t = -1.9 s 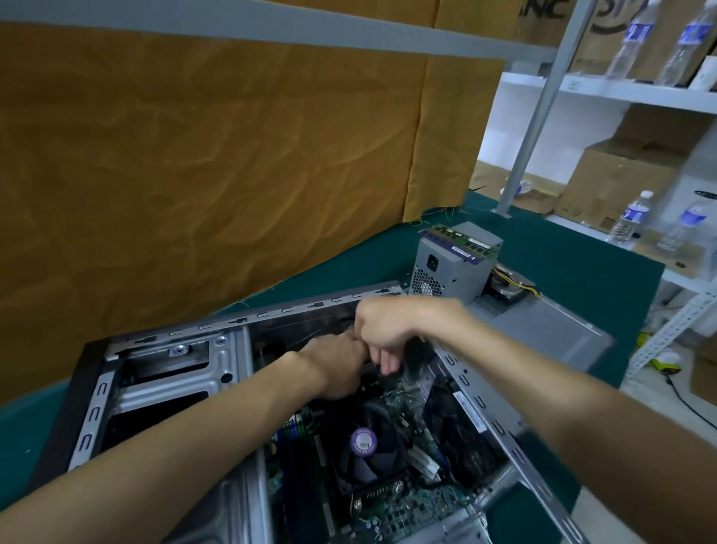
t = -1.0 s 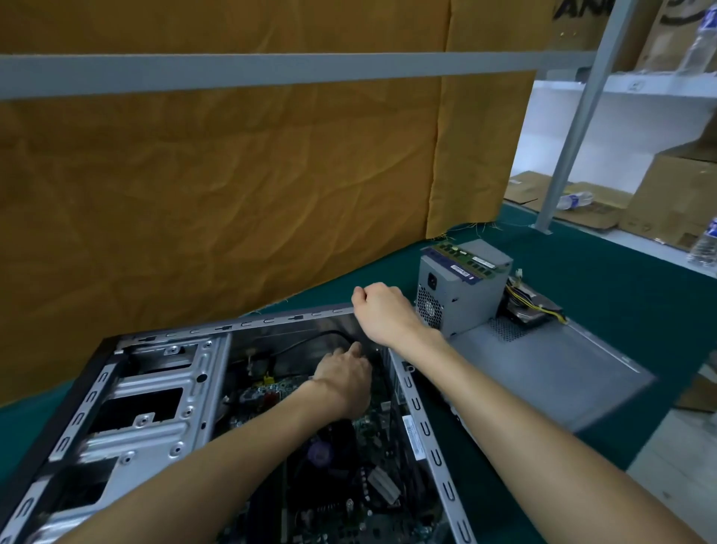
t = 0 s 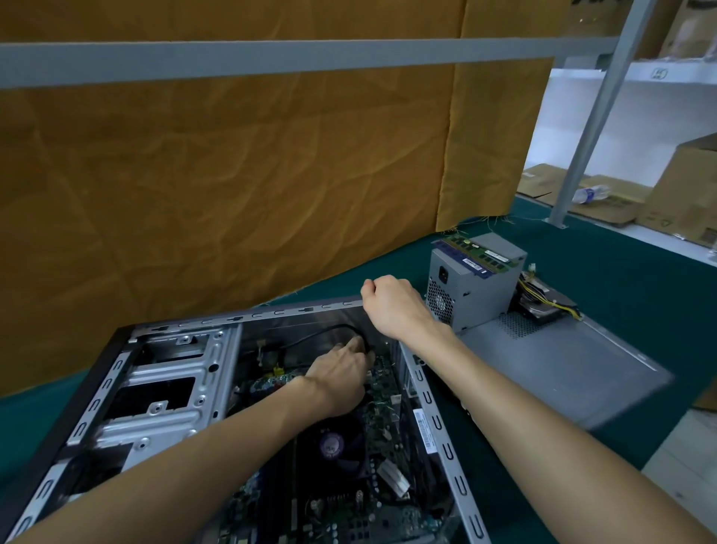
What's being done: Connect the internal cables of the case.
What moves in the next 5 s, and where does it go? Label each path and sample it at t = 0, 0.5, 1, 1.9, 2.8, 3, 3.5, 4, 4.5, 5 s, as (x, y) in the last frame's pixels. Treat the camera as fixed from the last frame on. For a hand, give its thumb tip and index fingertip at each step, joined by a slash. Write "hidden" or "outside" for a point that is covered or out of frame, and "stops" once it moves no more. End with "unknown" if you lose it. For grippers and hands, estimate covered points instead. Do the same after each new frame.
thin fan cable with small white connector: hidden hidden hidden (334, 387) (328, 371) (331, 366) (327, 365) (378, 393) (380, 403) (379, 404)
left hand: (351, 374)/(367, 360) (360, 370)/(367, 356) (332, 389)/(354, 380) (328, 390)/(318, 403) (336, 361)/(323, 374) (328, 363)/(329, 364) (324, 348)/(330, 362) (321, 407)/(321, 420) (315, 408)/(324, 418) (315, 409)/(325, 421)
right hand: (369, 277)/(376, 306) (368, 276)/(375, 306) (351, 290)/(356, 302) (344, 388)/(354, 394) (343, 372)/(336, 373) (347, 366)/(335, 366) (341, 368)/(334, 375) (382, 386)/(388, 393) (383, 395)/(388, 393) (382, 398)/(386, 397)

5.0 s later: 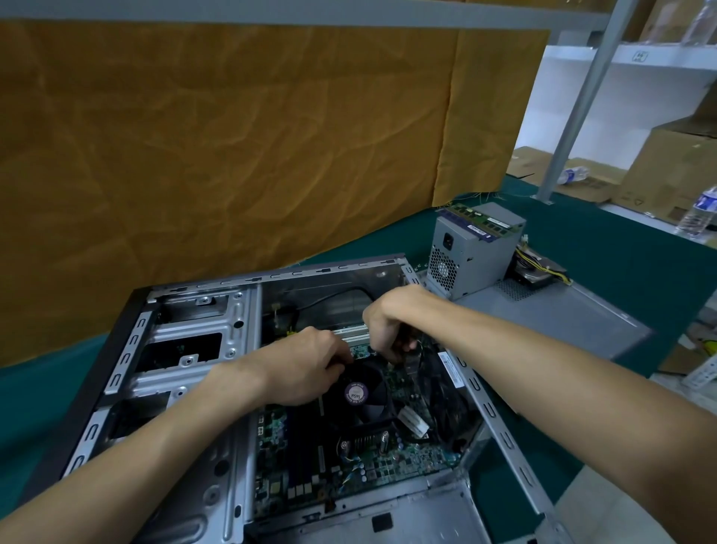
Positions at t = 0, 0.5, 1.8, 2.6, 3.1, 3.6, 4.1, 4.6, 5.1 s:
thin fan cable with small white connector: (395, 359) (396, 362) (393, 356) (396, 358) (397, 359) (394, 358) (393, 363) (381, 357) (373, 358)
left hand: (339, 362)/(347, 373) (341, 363)/(344, 374) (351, 344)/(352, 347) (381, 339)/(380, 324) (388, 352)/(383, 355) (394, 361)/(388, 353) (396, 364)/(388, 356) (381, 350)/(377, 347) (313, 345)/(302, 338)
right hand: (396, 355)/(401, 353) (392, 362)/(400, 356) (379, 303)/(369, 314) (370, 243)/(386, 267) stops

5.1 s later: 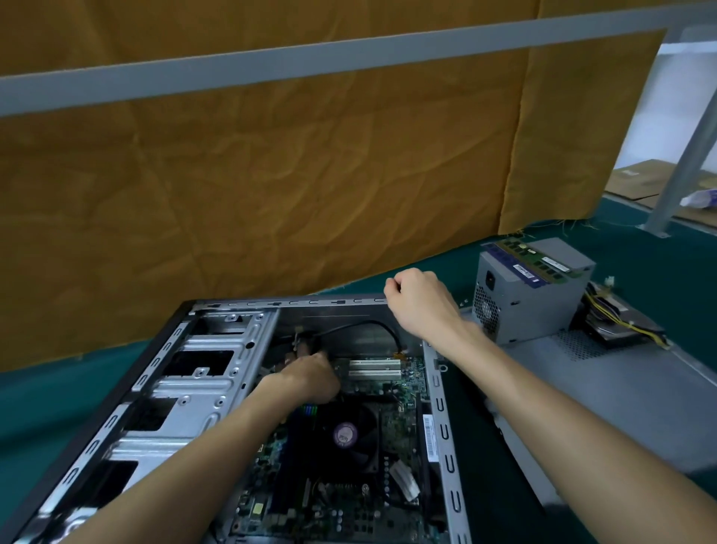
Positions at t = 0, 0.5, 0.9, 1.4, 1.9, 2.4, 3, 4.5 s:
open desktop computer case: (291, 421) (292, 421) (293, 421) (289, 419) (290, 420) (297, 421) (301, 438) (301, 438)
thin fan cable with small white connector: (388, 397) (388, 397) (388, 397) (400, 404) (403, 407) hidden hidden hidden
left hand: (328, 373)/(323, 363) (310, 373)/(315, 376) (317, 371)/(318, 370) (407, 399)/(400, 395) (407, 405)/(400, 392) (289, 394)/(312, 380) (313, 412)/(326, 401) (310, 413)/(317, 418)
right hand: (393, 277)/(403, 304) (383, 276)/(394, 300) (364, 285)/(386, 301) (366, 286)/(387, 303) (367, 287)/(388, 303) (366, 301)/(369, 299) (382, 456)/(373, 386) (391, 474)/(422, 429)

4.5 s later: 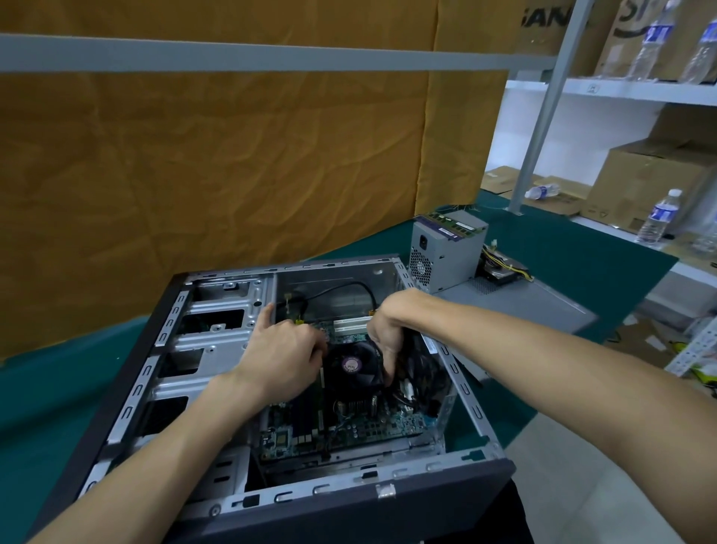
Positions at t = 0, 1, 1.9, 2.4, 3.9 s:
open desktop computer case: (305, 372) (305, 372) (301, 369) (305, 380) (328, 403)
black front-panel cable with small connector: hidden hidden hidden (236, 445) (227, 404)
left hand: (317, 342)/(319, 349) (406, 388)/(393, 366) (297, 368)/(315, 310) (268, 345)/(291, 284) (220, 351)/(240, 356)
right hand: (381, 380)/(394, 352) (381, 264)/(381, 252) (364, 291)/(352, 249) (416, 309)/(425, 285) (266, 388)/(261, 398)

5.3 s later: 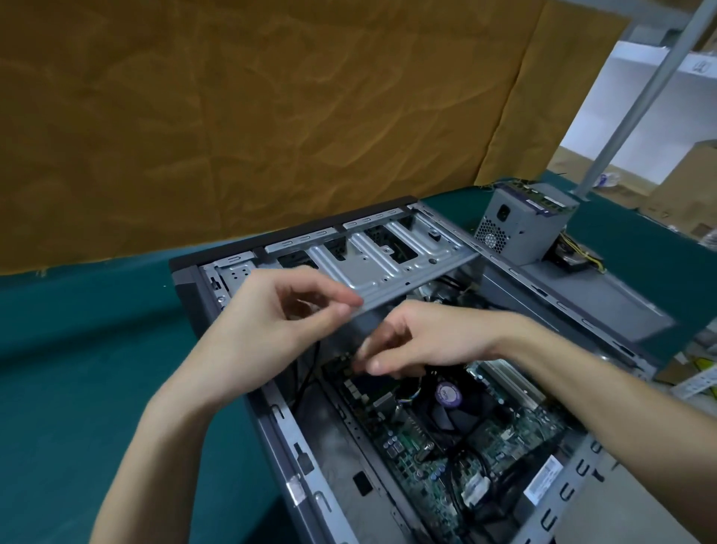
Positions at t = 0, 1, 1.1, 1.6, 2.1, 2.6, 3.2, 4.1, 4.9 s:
left hand: (349, 305)/(359, 303) (318, 298)/(333, 302) stops
right hand: (370, 362)/(360, 370) (374, 413)/(356, 411) (376, 412)/(361, 412) (368, 417)/(361, 411) (370, 418)/(362, 411) (370, 417)/(363, 410) (371, 418)/(360, 413) (370, 417)/(361, 411) (374, 421)/(365, 413)

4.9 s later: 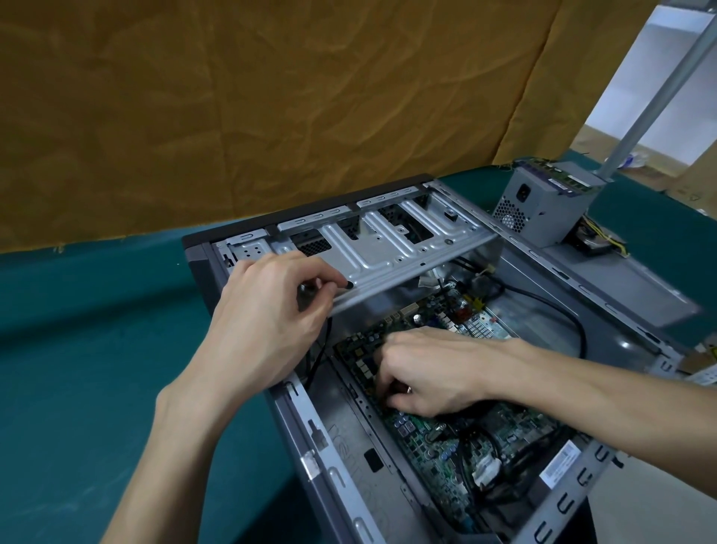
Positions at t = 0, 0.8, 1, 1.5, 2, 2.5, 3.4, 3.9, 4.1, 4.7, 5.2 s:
open desktop computer case: (411, 353) (411, 353) (411, 353) (411, 353) (411, 353) (411, 353) (400, 350) (400, 347) (401, 347) (428, 373) (413, 361)
black front-panel cable with small connector: (322, 350) (322, 351) (322, 350) (322, 350) (324, 347) (381, 396) (355, 314) (358, 311) (369, 322) stops
left hand: (332, 276)/(347, 280) (331, 278)/(348, 281) (332, 279)/(349, 280) (333, 280)/(348, 281) (322, 282)/(341, 284) (392, 387)/(379, 375) (386, 397)/(375, 388) (379, 400)/(379, 385) (399, 371)/(393, 362) (314, 344)/(380, 291) (344, 297)/(363, 287)
right hand: (387, 401)/(377, 392) (388, 399)/(388, 392) (390, 398)/(395, 386) (387, 401)/(382, 393) (383, 403)/(378, 397) (485, 250)/(477, 252) (512, 254)/(523, 234) (530, 264)/(527, 233) (551, 271)/(529, 233) (569, 314)/(575, 257) (450, 287)/(414, 239)

